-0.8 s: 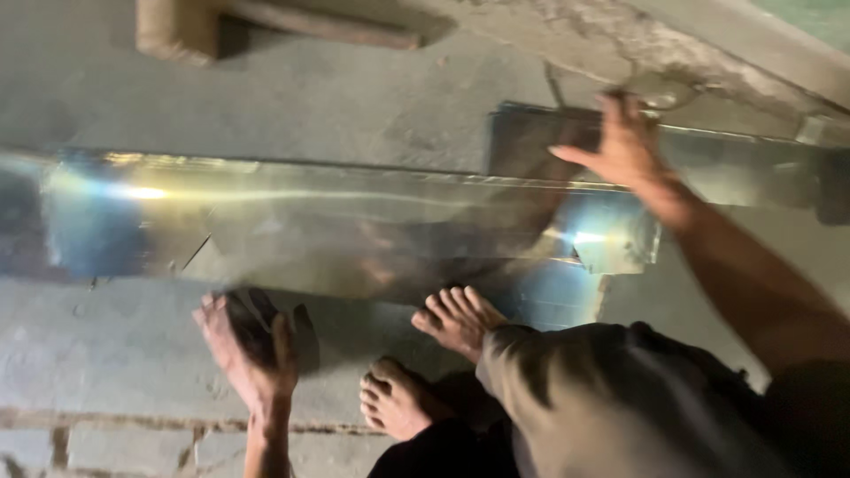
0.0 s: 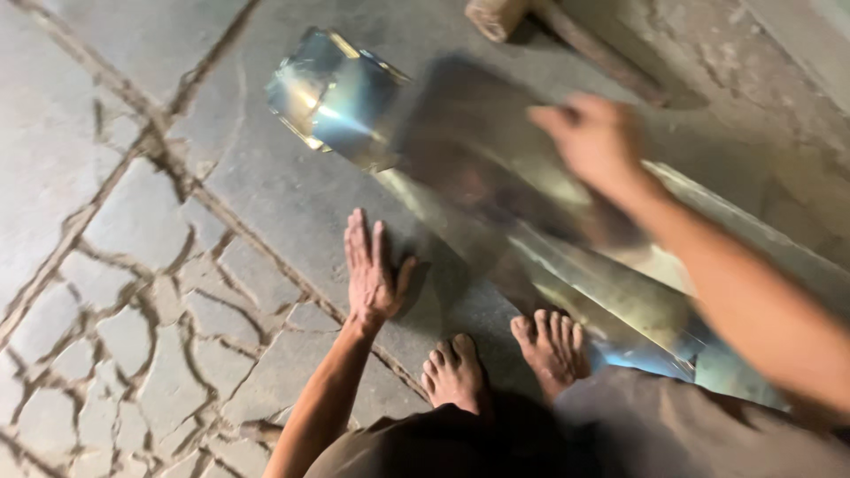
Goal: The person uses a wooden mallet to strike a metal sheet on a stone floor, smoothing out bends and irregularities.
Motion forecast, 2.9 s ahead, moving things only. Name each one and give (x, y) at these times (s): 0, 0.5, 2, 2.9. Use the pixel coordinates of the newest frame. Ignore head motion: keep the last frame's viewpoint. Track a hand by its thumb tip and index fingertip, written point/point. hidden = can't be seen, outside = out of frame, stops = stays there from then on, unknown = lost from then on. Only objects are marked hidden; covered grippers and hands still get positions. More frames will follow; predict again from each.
long shiny metal sheet: (584, 206) (549, 213) (485, 188) (438, 122)
left hand: (411, 257)/(377, 218) (502, 285)/(464, 226) (487, 291)/(427, 227) (384, 311)/(343, 283)
right hand: (527, 144)/(552, 125) (668, 207)/(705, 192) (605, 277)/(634, 228) (586, 222)/(612, 202)

